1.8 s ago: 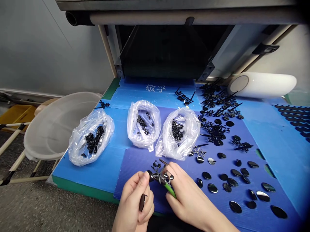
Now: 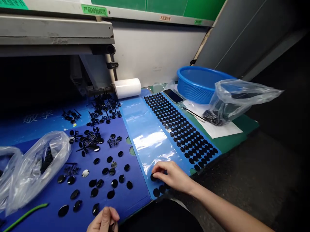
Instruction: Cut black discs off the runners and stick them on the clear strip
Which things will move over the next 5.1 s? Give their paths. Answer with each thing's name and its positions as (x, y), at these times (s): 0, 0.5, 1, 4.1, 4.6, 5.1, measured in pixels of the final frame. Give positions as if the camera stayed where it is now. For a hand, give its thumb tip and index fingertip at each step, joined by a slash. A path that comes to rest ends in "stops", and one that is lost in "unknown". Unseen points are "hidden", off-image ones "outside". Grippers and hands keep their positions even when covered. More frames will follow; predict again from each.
black disc: (153, 177) (153, 185) (152, 184) hidden hidden hidden
black disc: hidden outside (128, 227) hidden hidden (150, 177)

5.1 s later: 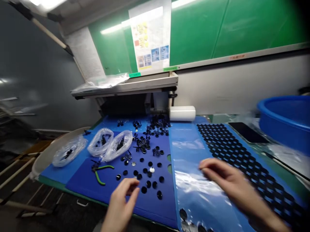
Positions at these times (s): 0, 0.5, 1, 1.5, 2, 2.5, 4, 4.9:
black disc: hidden (156, 186) (166, 221) (171, 225) (173, 211) (184, 187) (181, 194) (181, 194)
black disc: hidden hidden hidden hidden hidden hidden (178, 201) (181, 186)
left hand: (138, 187)/(140, 186) (164, 197)/(166, 191) (167, 216)/(167, 213) (174, 219)/(170, 219) (175, 210)/(171, 208) (169, 200)/(166, 193) (180, 197)/(180, 202) (173, 192)/(171, 189)
right hand: (204, 171)/(199, 171) (185, 197)/(185, 200) (184, 198)/(183, 200) (184, 199)/(182, 200) (181, 211)/(182, 211) (187, 188)/(184, 188) (181, 199)/(178, 200) (180, 182)/(179, 182)

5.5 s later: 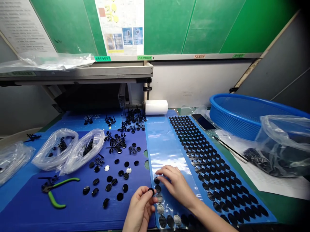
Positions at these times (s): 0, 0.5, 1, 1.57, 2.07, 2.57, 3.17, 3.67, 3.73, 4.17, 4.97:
black disc: (151, 192) (158, 172) (156, 174) stops
black disc: hidden hidden (142, 169) (149, 190) (152, 184) (160, 163) (155, 167) stops
black disc: hidden hidden hidden hidden hidden hidden (134, 169) (149, 189) (150, 188) (150, 181) (156, 157)
left hand: (153, 188)/(149, 190) (152, 176)/(149, 174) (143, 169)/(144, 170) (152, 188)/(150, 186) (155, 181)/(150, 184) unknown
right hand: (158, 179)/(155, 178) (161, 170)/(159, 172) (157, 169)/(156, 171) (156, 170)/(156, 171) (158, 174)/(156, 173) (159, 165)/(157, 167) (155, 162)/(156, 163) (155, 163)/(155, 163) (155, 163)/(155, 164) (156, 164)/(154, 163) (155, 155)/(155, 156)

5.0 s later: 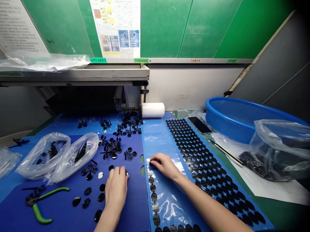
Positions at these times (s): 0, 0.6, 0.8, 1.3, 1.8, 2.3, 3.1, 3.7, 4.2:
black disc: (126, 174) (132, 174) (140, 181) (144, 180) (152, 160) (150, 160) stops
black disc: hidden hidden hidden hidden hidden (123, 180) (139, 178) (151, 150) (149, 155)
left hand: (128, 174)/(130, 172) (133, 174)/(136, 173) (140, 179)/(140, 178) (145, 178)/(142, 180) (134, 183)/(133, 178) (126, 180)/(128, 180) (139, 179)/(136, 178) (124, 196)/(124, 188) (132, 189)/(133, 186)
right hand: (151, 160)/(151, 162) (149, 163)/(150, 164) (149, 163)/(150, 164) (151, 164)/(149, 164) (152, 160)/(150, 160) (149, 157)/(150, 157) (145, 172)/(144, 170) (151, 149)/(151, 149) (149, 153)/(149, 152)

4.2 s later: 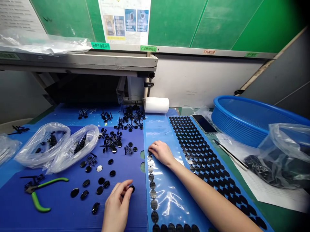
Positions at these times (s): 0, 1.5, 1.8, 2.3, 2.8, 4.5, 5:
black disc: (131, 189) (150, 147) stops
black disc: hidden (112, 199) (116, 200) (135, 187) (138, 187) (148, 143) (148, 142)
black disc: hidden hidden hidden hidden hidden (135, 187) (134, 175)
left hand: (131, 187)/(132, 182) (112, 199)/(115, 195) (122, 195)/(122, 195) (139, 184)/(138, 183) (139, 182)/(144, 185) (135, 183)/(136, 184) (136, 172)/(136, 173)
right hand: (150, 150)/(150, 148) (149, 145)/(149, 144) (148, 145)/(149, 144) (149, 144)/(149, 143) (138, 185)/(137, 186) (147, 140)/(148, 139) (135, 173)/(133, 174)

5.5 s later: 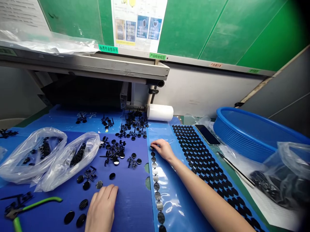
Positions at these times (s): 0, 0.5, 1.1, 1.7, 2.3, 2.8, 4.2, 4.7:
black disc: hidden (135, 192) (140, 179) (152, 144) (152, 144) (152, 144) hidden hidden
black disc: (112, 176) (112, 176) (112, 176) (112, 176) (131, 173) (134, 179) (158, 136) (158, 136)
left hand: (112, 196)/(118, 188) (136, 192)/(137, 192) (139, 179)/(139, 179) (110, 182)/(112, 176) (130, 173)/(131, 177) (134, 179)/(135, 185) (154, 142)/(152, 142) (151, 139)/(151, 140)
right hand: (152, 145)/(152, 145) (152, 147)/(151, 147) (141, 180)/(138, 179) (152, 142)/(153, 141) (149, 145)/(148, 144) (137, 180)/(132, 176) (158, 135)/(157, 135) (158, 135)/(157, 135)

